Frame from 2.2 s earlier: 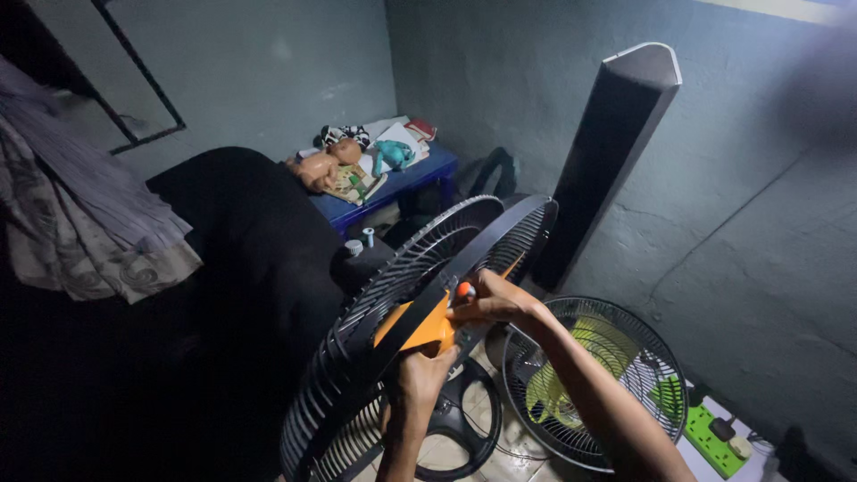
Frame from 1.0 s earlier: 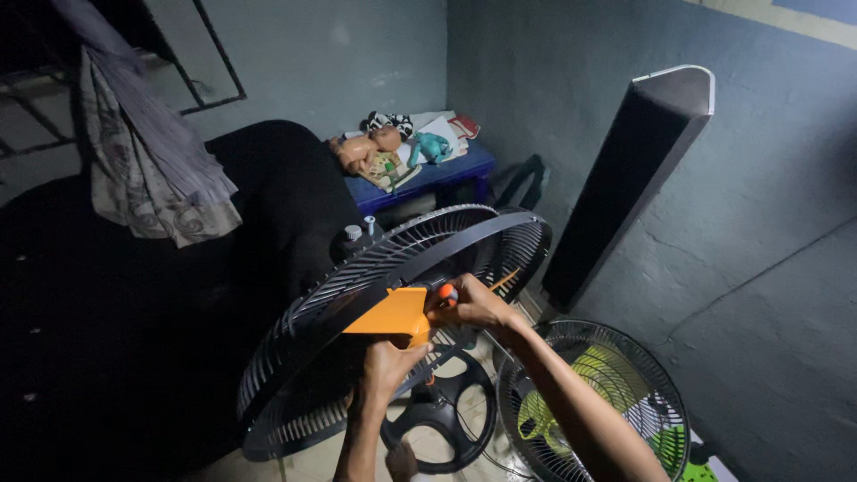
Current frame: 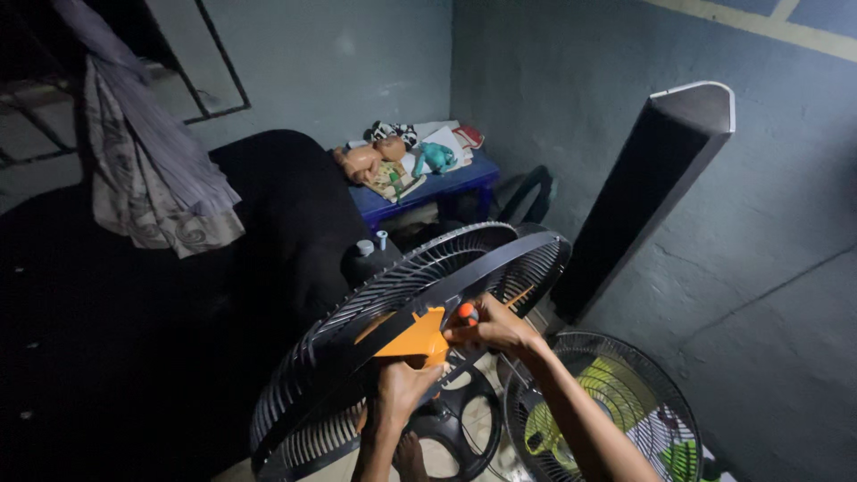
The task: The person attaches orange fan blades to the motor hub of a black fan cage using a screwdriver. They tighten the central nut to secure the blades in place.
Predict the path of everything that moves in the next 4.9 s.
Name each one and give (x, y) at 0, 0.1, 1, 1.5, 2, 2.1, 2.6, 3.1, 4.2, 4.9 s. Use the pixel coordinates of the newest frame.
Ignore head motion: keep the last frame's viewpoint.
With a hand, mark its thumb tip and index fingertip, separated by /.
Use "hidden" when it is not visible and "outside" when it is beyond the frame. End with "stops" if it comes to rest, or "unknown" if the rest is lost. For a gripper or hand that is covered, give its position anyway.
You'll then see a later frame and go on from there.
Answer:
orange and black screwdriver: (466, 315) (463, 312) (467, 312) (461, 315) (464, 315) (465, 313) (468, 316) (463, 315) (538, 303) (524, 289)
right hand: (448, 335)/(450, 333) (445, 331)/(452, 335) (448, 332)/(450, 331) (445, 332)/(453, 329) (446, 332)/(454, 331) (446, 331)/(450, 329) (450, 338)/(451, 332) (448, 336)/(450, 333) (559, 279)/(551, 287) (530, 284)/(531, 273)

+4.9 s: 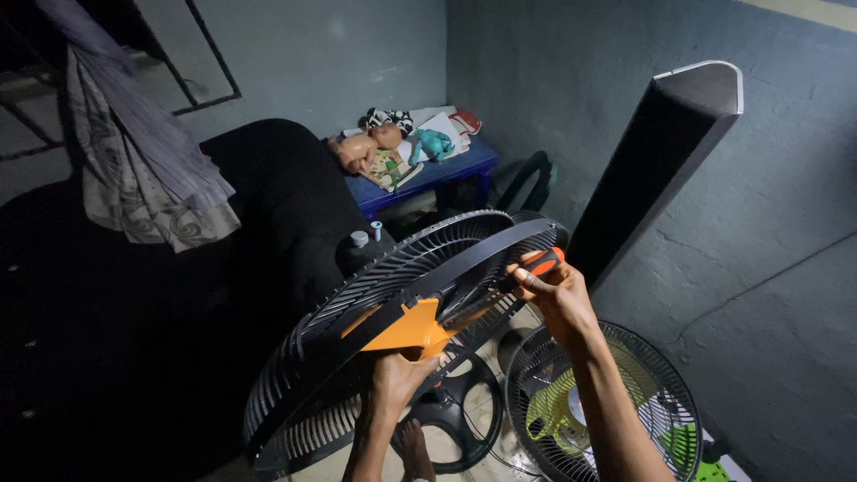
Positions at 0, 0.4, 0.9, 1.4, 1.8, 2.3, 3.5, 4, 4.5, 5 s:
right hand: (521, 271)/(523, 259) (517, 270)/(518, 258) (497, 254)/(519, 244) (524, 246)/(518, 246) (538, 236)/(515, 230) (531, 250)/(521, 257) (528, 241)/(516, 251) (525, 243)/(521, 251) (514, 246)/(510, 244) (527, 263)/(520, 252)

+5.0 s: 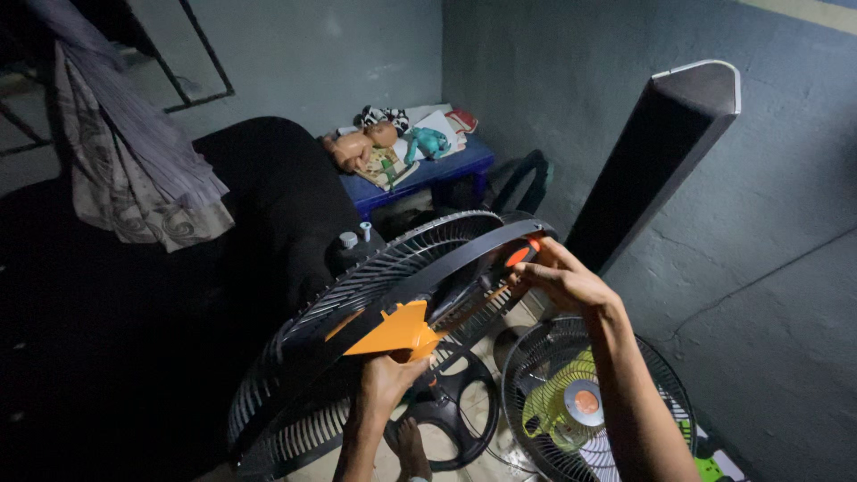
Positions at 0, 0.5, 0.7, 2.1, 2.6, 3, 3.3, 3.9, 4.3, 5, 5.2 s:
right hand: (520, 262)/(514, 250) (522, 249)/(507, 234) (519, 241)/(506, 245) (502, 249)/(503, 237) (500, 248)/(501, 232) (499, 256)/(502, 230) (496, 254)/(501, 248) (499, 250)/(505, 248) (513, 247)/(500, 234) (506, 249)/(504, 241) (502, 248)/(500, 243)

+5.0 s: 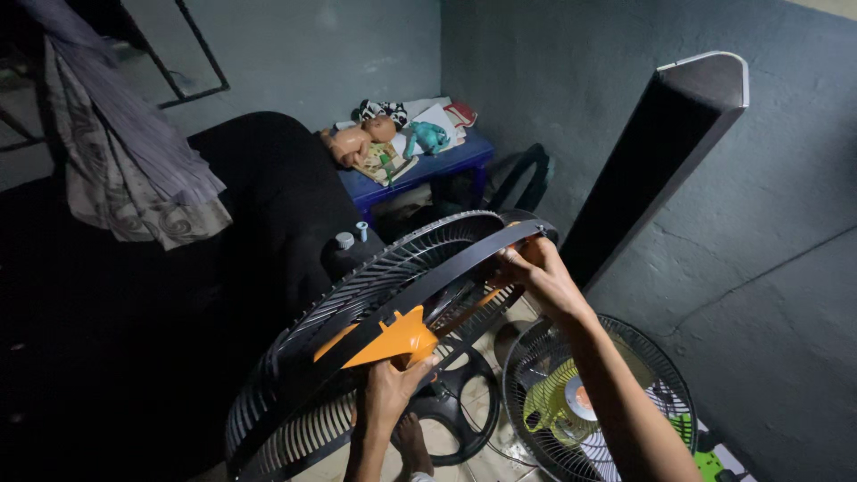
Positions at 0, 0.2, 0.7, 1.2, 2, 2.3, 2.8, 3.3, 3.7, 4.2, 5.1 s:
orange and black screwdriver: (495, 264) (496, 261) (500, 261) (504, 256) (527, 261) (505, 310) (443, 339) (450, 348) (523, 374) (492, 397) (430, 362)
left hand: (433, 360)/(419, 347) (435, 359)/(411, 346) (432, 357)/(411, 341) (432, 356)/(413, 344) (424, 352)/(404, 343) (422, 364)/(397, 353) (412, 366)/(383, 342) (408, 364)/(388, 345) (410, 362)/(395, 350) (417, 364)/(408, 340) (410, 350)/(406, 334)
right hand: (507, 249)/(504, 241) (502, 249)/(501, 243) (503, 246)/(504, 241) (505, 243)/(506, 236) (525, 248)/(529, 241) (500, 321)/(496, 301) (437, 356)/(429, 321) (432, 362)/(434, 327) (510, 367)/(514, 361) (500, 405)/(497, 386) (437, 391)/(433, 370)

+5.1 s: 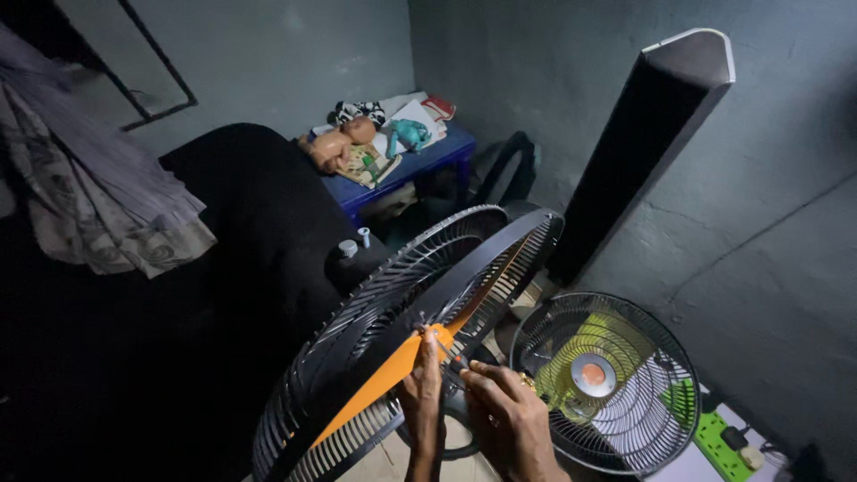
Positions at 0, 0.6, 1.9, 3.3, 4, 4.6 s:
orange and black screwdriver: (462, 366) (462, 363) (472, 353) (528, 322) (494, 274) (496, 263)
left hand: (431, 353)/(425, 338) (433, 351)/(420, 335) (443, 359)/(431, 344) (447, 354)/(438, 343) (448, 350)/(450, 348) (452, 353)/(434, 332)
right hand: (472, 394)/(467, 374) (479, 391)/(469, 361) (486, 368)/(485, 345) (532, 350)/(529, 299) (488, 296)/(486, 248) (487, 294)/(477, 248)

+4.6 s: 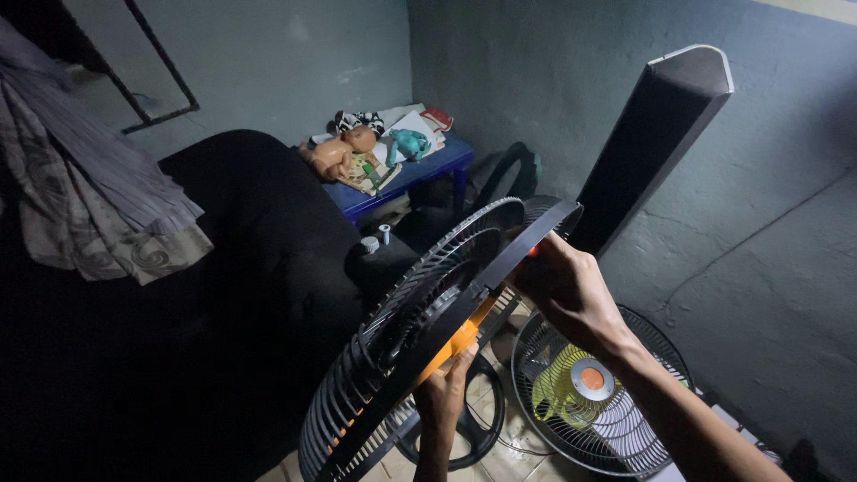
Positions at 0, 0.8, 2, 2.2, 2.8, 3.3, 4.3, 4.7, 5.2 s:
orange and black screwdriver: (528, 254) (493, 238) (515, 354) (506, 339) (514, 343) (503, 344) (506, 333) (493, 339) (511, 343)
left hand: (472, 349)/(451, 329) (468, 351)/(440, 333) (464, 349)/(447, 341) (471, 350)/(445, 334) (463, 349)/(451, 334) (462, 348)/(442, 339) (460, 346)/(446, 337) (467, 351)/(461, 348) (464, 349)/(445, 340)
right hand: (518, 284)/(509, 240) (477, 258)/(483, 233) (519, 389)/(528, 340) (522, 349)/(523, 334) (526, 367)/(523, 332) (520, 362)/(512, 335) (523, 359)/(517, 318) (512, 368)/(505, 343) (518, 361)/(513, 334)

